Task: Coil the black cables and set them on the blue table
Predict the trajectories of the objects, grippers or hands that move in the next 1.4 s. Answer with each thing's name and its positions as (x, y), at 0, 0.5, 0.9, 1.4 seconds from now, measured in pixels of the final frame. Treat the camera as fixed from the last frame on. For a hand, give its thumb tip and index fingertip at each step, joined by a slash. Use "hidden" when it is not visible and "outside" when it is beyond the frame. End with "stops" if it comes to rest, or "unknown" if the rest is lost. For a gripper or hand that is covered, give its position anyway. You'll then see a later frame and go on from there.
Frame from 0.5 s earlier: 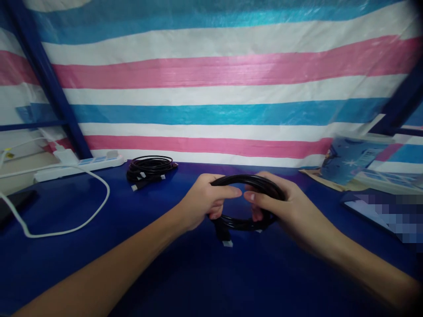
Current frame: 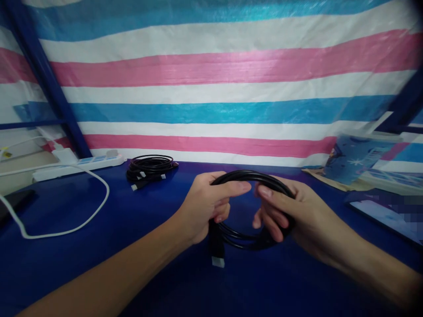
coiled black cable: (252, 210) (268, 238) (264, 208) (241, 191)
left hand: (251, 183)/(231, 192) outside (260, 225)/(226, 222) (246, 194)/(218, 198)
right hand: (256, 187)/(269, 208) (236, 195)/(274, 210) (256, 218)/(292, 227) (242, 186)/(261, 202)

